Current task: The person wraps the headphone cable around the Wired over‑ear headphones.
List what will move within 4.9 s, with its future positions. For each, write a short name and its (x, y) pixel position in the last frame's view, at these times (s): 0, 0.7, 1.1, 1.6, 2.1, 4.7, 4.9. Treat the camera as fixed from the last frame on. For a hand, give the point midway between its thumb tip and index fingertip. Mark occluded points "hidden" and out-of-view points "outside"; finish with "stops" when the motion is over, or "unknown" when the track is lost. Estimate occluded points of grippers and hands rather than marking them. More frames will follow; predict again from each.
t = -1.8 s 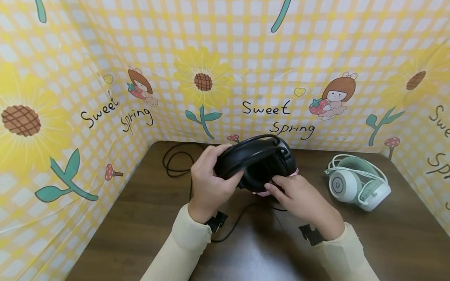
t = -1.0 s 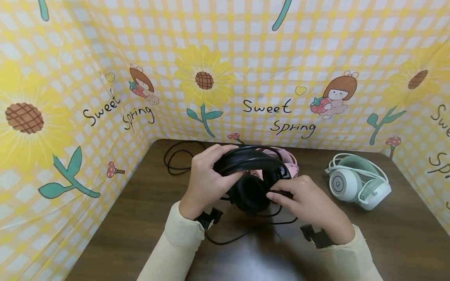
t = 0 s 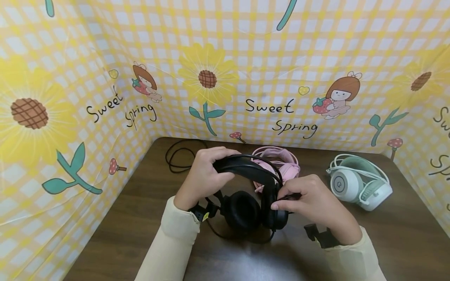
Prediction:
black wired over-ear headphones: (250, 192) (250, 197) (250, 198) (253, 194) (260, 199) (270, 161) (266, 158)
left hand: (230, 163) (230, 166) (229, 162) (226, 157) (229, 159) (218, 148) (215, 145)
right hand: (268, 205) (272, 199) (277, 196) (285, 188) (292, 187) unknown

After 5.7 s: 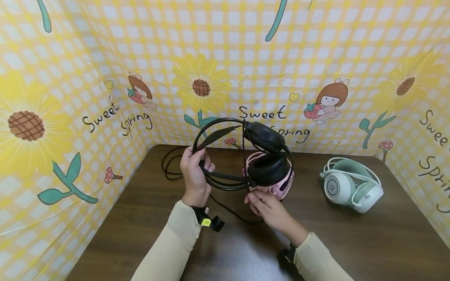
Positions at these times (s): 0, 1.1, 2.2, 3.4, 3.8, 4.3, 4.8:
black wired over-ear headphones: (245, 155) (229, 155) (225, 173) (222, 203) (224, 209) (224, 212) (227, 220)
left hand: (196, 147) (193, 145) (199, 154) (202, 175) (203, 182) (203, 187) (200, 187)
right hand: (240, 199) (239, 218) (252, 219) (259, 219) (260, 215) stops

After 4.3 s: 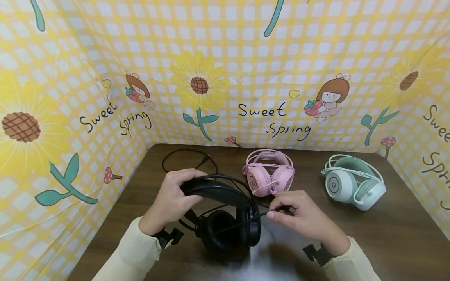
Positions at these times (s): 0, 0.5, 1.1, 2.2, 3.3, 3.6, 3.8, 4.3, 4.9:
black wired over-ear headphones: (223, 212) (226, 220) (232, 230) (253, 215) (262, 184) (256, 171) (250, 167) (238, 154) (228, 148)
left hand: (202, 186) (199, 187) (197, 187) (206, 175) (208, 168) (201, 162) (196, 159) (183, 149) (177, 144)

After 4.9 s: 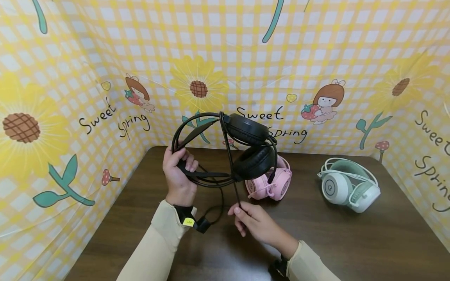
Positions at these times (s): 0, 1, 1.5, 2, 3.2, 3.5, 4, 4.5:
black wired over-ear headphones: (227, 150) (220, 153) (220, 165) (220, 178) (218, 202) (219, 208) (218, 213) (216, 216)
left hand: (176, 145) (177, 147) (184, 155) (192, 162) (198, 178) (198, 182) (200, 186) (195, 185)
right hand: (225, 212) (226, 223) (229, 222) (232, 222) (245, 218) (249, 219) (251, 218) (256, 215)

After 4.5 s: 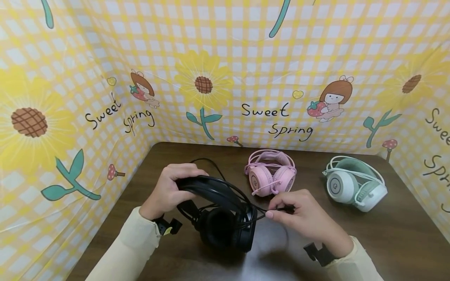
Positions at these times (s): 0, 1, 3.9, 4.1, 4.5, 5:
black wired over-ear headphones: (220, 213) (231, 231) (254, 174) (251, 173) (245, 166) (239, 160)
left hand: (200, 182) (200, 187) (200, 155) (198, 153) (192, 150) (188, 148)
right hand: (260, 212) (268, 203) (242, 202) (235, 205) (230, 207) (226, 213)

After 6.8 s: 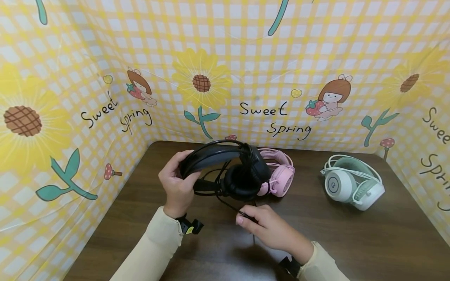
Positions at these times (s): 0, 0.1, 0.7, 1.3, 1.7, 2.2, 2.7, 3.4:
black wired over-ear headphones: (227, 170) (227, 172) (225, 181) (224, 188) (225, 193) (224, 199) (223, 203) (222, 209)
left hand: (192, 159) (192, 159) (197, 163) (201, 169) (204, 174) (205, 178) (202, 181) (202, 185)
right hand: (231, 220) (232, 220) (241, 223) (254, 220) (259, 219) (260, 218) stops

